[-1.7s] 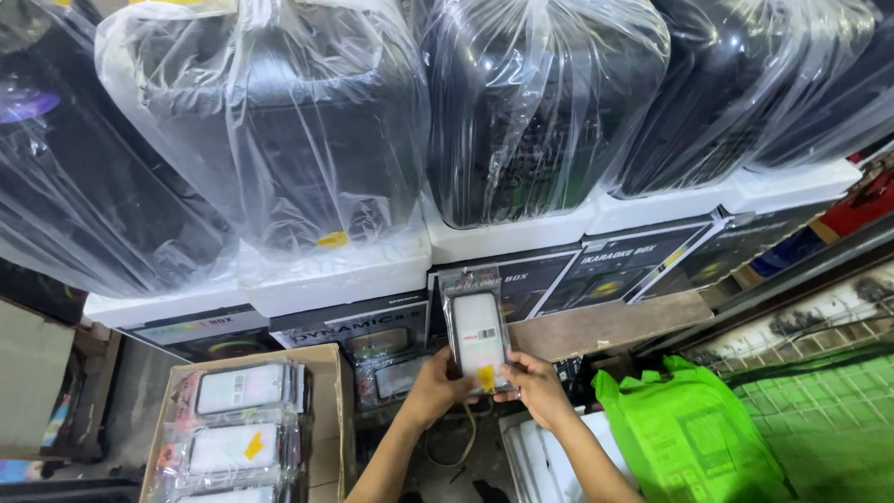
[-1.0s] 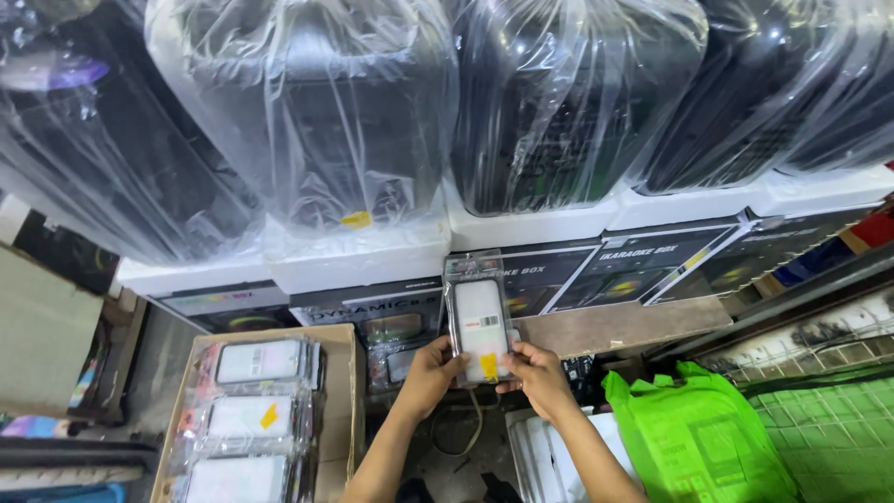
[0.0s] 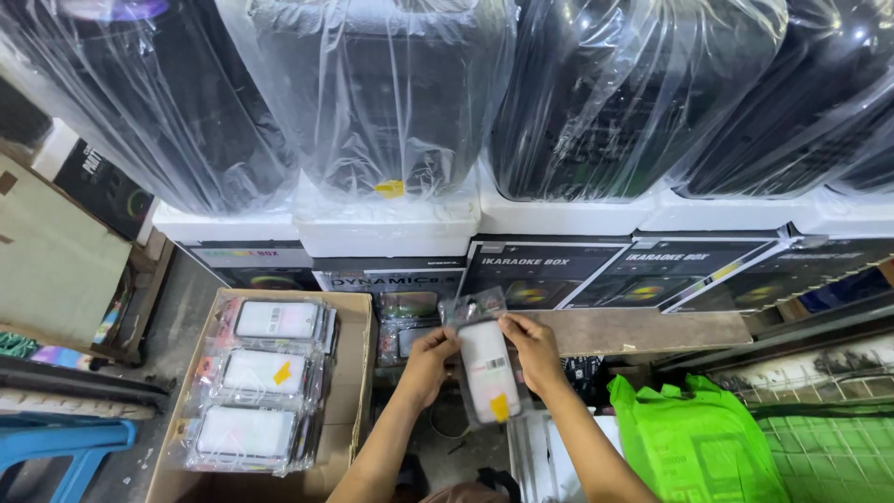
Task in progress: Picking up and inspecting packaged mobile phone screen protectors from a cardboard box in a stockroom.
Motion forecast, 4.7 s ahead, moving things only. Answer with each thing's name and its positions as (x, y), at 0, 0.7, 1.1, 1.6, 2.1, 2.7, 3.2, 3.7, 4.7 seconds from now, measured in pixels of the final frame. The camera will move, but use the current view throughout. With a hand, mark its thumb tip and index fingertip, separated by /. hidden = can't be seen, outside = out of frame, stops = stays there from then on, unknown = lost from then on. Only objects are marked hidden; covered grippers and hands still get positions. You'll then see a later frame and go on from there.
packaged screen protector with yellow sticker: (486, 363) (485, 381) (462, 368) (389, 349) (275, 316) (260, 315) (270, 317) stops
left hand: (458, 337)/(463, 341) (453, 357)/(457, 349) (418, 349)/(419, 340) (343, 357)/(335, 328) (221, 323)/(205, 298) (209, 336)/(204, 306) (243, 337)/(242, 314) (262, 347)/(248, 311) (389, 349)/(391, 349)
right hand: (503, 320)/(497, 315) (512, 345)/(511, 325) (512, 369)/(506, 361) (434, 348)/(432, 335) (310, 320)/(314, 306) (296, 329)/(298, 310) (274, 362)/(278, 329) (311, 349)/(304, 330) (449, 351)/(460, 346)

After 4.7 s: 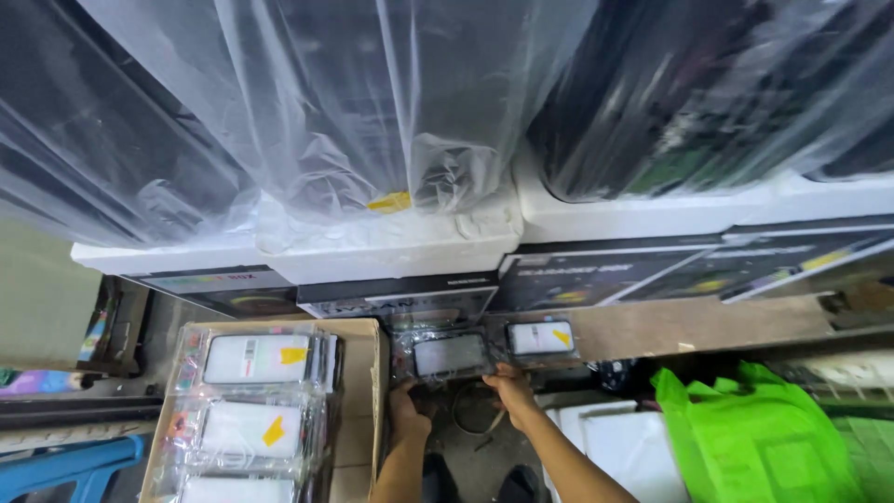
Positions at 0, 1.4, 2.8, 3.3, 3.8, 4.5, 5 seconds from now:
plain white packaged screen protector: (448, 354) (448, 360) (529, 356) (537, 358) (522, 385) (519, 403) (502, 411)
left hand: (413, 376)/(415, 374) (437, 369)/(438, 358) (543, 456)/(529, 421) (531, 438)/(547, 416) (493, 376)/(512, 373) (469, 416)/(468, 390) (450, 428)/(444, 400)
right hand: (485, 375)/(496, 363) (486, 373)/(488, 360) (568, 444)/(563, 427) (596, 424)/(569, 416) (579, 446)/(566, 442) (585, 431)/(574, 406) (578, 429)/(568, 413)

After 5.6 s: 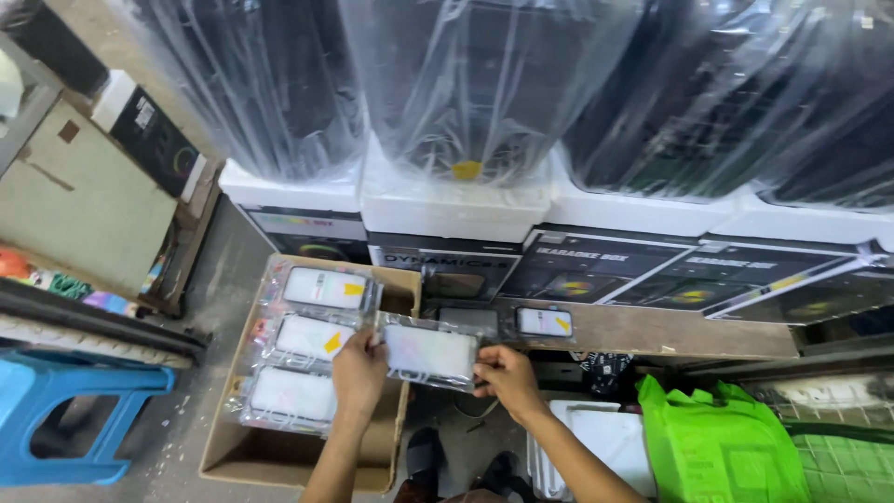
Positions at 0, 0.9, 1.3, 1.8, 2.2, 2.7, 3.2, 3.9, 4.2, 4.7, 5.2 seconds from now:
plain white packaged screen protector: (427, 352) (300, 333) stops
plain white packaged screen protector: (468, 321) (468, 321) (468, 321) (468, 321) (468, 321) (468, 321) (468, 321) (460, 319) (458, 318) (458, 315) (480, 341)
left hand: (381, 345)/(374, 330) (258, 338)/(241, 309) (292, 347)/(286, 315) (289, 345)/(287, 314) (360, 330)/(353, 299) (464, 340)/(463, 318) (458, 333)/(457, 337) (429, 321)/(434, 321) (441, 319)/(442, 321) (446, 315)/(445, 316) (466, 337)/(460, 335)
right hand: (476, 365)/(476, 356) (340, 360)/(351, 338) (336, 380)/(331, 336) (346, 378)/(339, 329) (395, 354)/(393, 335) (491, 371)/(492, 361) (520, 359)/(517, 354) (487, 330)/(486, 322) (485, 328)/(487, 321) (490, 323)/(491, 318) (516, 342)/(522, 320)

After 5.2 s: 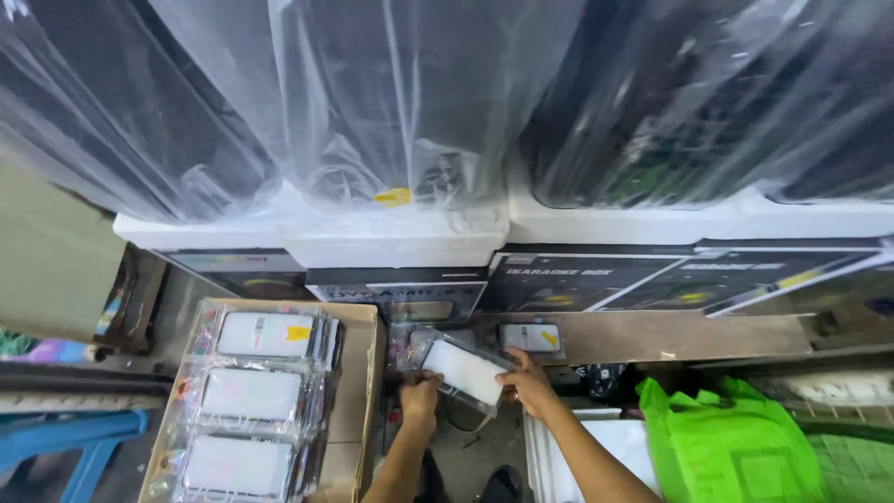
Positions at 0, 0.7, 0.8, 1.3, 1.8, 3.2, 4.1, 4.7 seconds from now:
plain white packaged screen protector: (461, 370) (485, 355) (491, 355) (483, 358) (481, 362) (402, 448) (231, 462) (218, 464)
left hand: (441, 373)/(434, 371) (494, 416)/(485, 380) (499, 420)/(490, 379) (484, 429)/(474, 376) (464, 422)/(469, 406) (349, 436)/(353, 412) (161, 458)/(162, 431) (197, 466)/(178, 432)
right hand: (497, 375)/(504, 348) (500, 420)/(499, 391) (501, 419)/(503, 390) (511, 403)/(500, 380) (506, 409)/(498, 392) (460, 443)/(453, 428) (282, 450)/(293, 434) (274, 465)/(275, 438)

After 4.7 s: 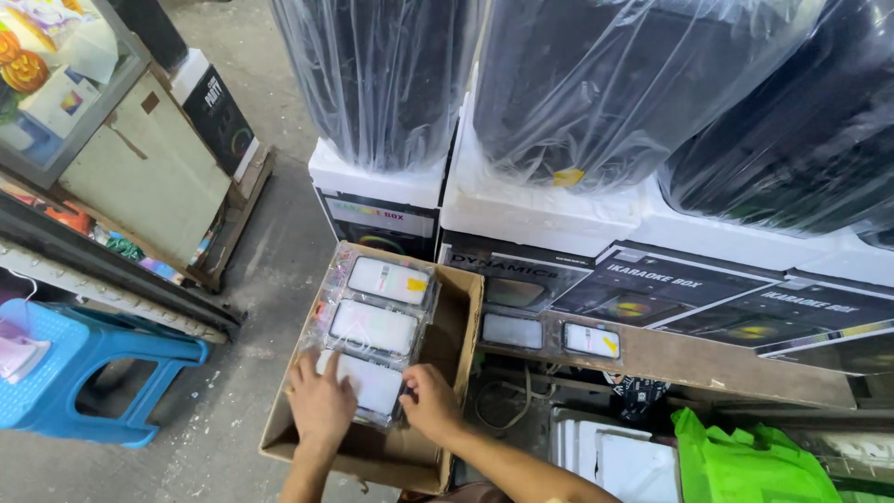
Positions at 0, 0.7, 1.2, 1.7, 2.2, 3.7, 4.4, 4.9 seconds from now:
packaged screen protector with yellow sticker: (591, 340) (591, 340) (591, 340) (591, 340) (591, 340) (570, 345) (583, 355) (585, 345)
left hand: (346, 383)/(335, 350) (368, 374)/(352, 340) (400, 340)/(384, 306) (409, 339)/(388, 302) (490, 346)/(493, 317) (572, 341)/(573, 334) (572, 345)/(550, 324) (644, 400)/(635, 367)
right hand: (401, 398)/(405, 375) (397, 402)/(395, 374) (408, 381)/(409, 338) (419, 374)/(421, 334) (495, 365)/(493, 349) (615, 353)/(615, 353) (644, 372)/(643, 367) (658, 395)/(653, 388)

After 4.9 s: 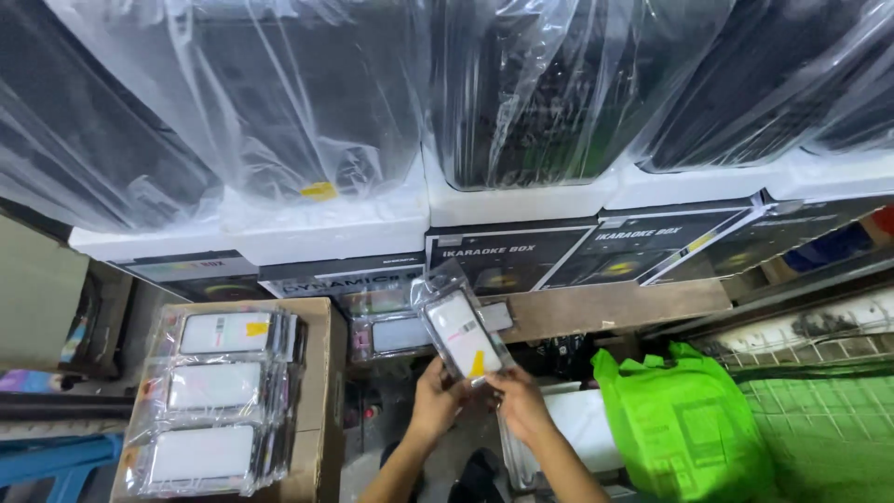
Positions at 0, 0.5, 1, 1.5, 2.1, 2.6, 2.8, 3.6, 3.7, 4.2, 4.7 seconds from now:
packaged screen protector with yellow sticker: (460, 333) (462, 318) (456, 334) (465, 331) (449, 359) (452, 342) (449, 339) (446, 352) (433, 342) (417, 367) (305, 381)
left hand: (471, 382)/(464, 351) (458, 362)/(452, 337) (436, 371)/(449, 361) (436, 362)/(437, 362) (420, 316)/(427, 320) (453, 387)/(449, 369) (448, 386)/(449, 368) (440, 392)/(449, 377) (438, 384)/(445, 370) (377, 363)/(383, 360) (260, 389)/(258, 382)
right hand: (491, 372)/(490, 364) (472, 365)/(473, 347) (479, 371)/(470, 365) (481, 373)/(473, 364) (476, 395)/(468, 390) (477, 380)/(470, 374) (461, 382)/(460, 368) (480, 367)/(473, 367) (474, 381)/(474, 374) (464, 392)/(464, 386) (366, 386)/(367, 371)

